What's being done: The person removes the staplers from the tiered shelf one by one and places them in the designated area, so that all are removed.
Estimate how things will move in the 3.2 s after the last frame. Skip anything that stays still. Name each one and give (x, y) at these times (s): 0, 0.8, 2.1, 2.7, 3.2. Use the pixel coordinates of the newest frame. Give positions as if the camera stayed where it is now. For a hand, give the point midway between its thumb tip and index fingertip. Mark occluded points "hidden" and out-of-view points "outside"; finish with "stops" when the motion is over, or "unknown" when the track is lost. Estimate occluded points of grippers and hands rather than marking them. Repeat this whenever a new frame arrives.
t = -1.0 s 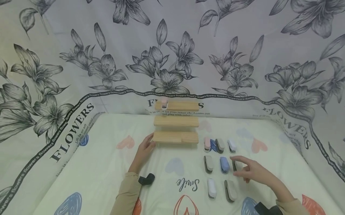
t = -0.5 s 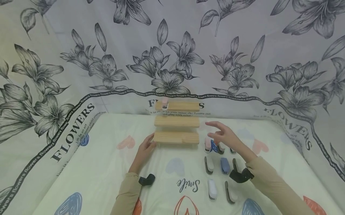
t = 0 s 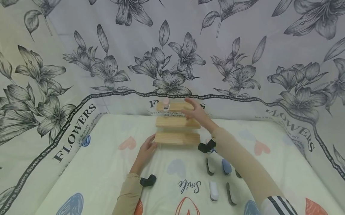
pink mini stapler: (166, 105) (166, 102) (190, 114) (219, 145) (247, 171)
right hand: (179, 104) (160, 101) (186, 112) (216, 144) (243, 171)

